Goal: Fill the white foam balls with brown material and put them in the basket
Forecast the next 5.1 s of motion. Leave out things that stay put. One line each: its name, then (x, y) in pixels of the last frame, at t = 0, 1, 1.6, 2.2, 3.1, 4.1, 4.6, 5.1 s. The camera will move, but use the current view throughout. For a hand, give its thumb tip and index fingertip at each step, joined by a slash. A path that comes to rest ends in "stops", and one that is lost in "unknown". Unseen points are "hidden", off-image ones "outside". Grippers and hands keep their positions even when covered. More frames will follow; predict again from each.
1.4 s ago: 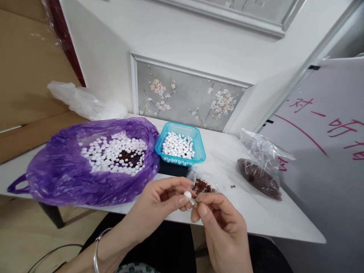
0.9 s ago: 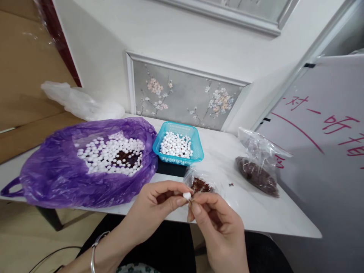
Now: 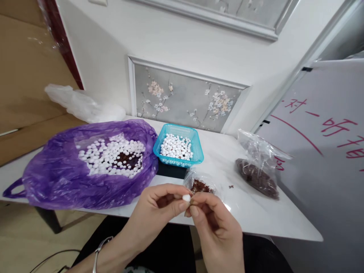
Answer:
white foam ball: (187, 198) (187, 198) (185, 197) (175, 184) hidden hidden hidden hidden
white foam ball: hidden hidden hidden hidden hidden hidden (145, 152) (195, 187)
small brown piece: hidden hidden hidden hidden hidden hidden (199, 185) (202, 194)
left hand: (191, 202)/(192, 196) (186, 201)/(190, 197) (185, 200)/(188, 196) (178, 189)/(176, 182) (178, 140)/(176, 131) (136, 153)/(135, 152) (146, 155)/(149, 152) (197, 190)/(198, 185)
right hand: (194, 205)/(192, 205) (199, 201)/(194, 209) (192, 196)/(189, 204) (202, 200)/(198, 194) (201, 191)/(195, 190) (202, 189)/(197, 189) (204, 189)/(200, 188) (207, 193)/(204, 194)

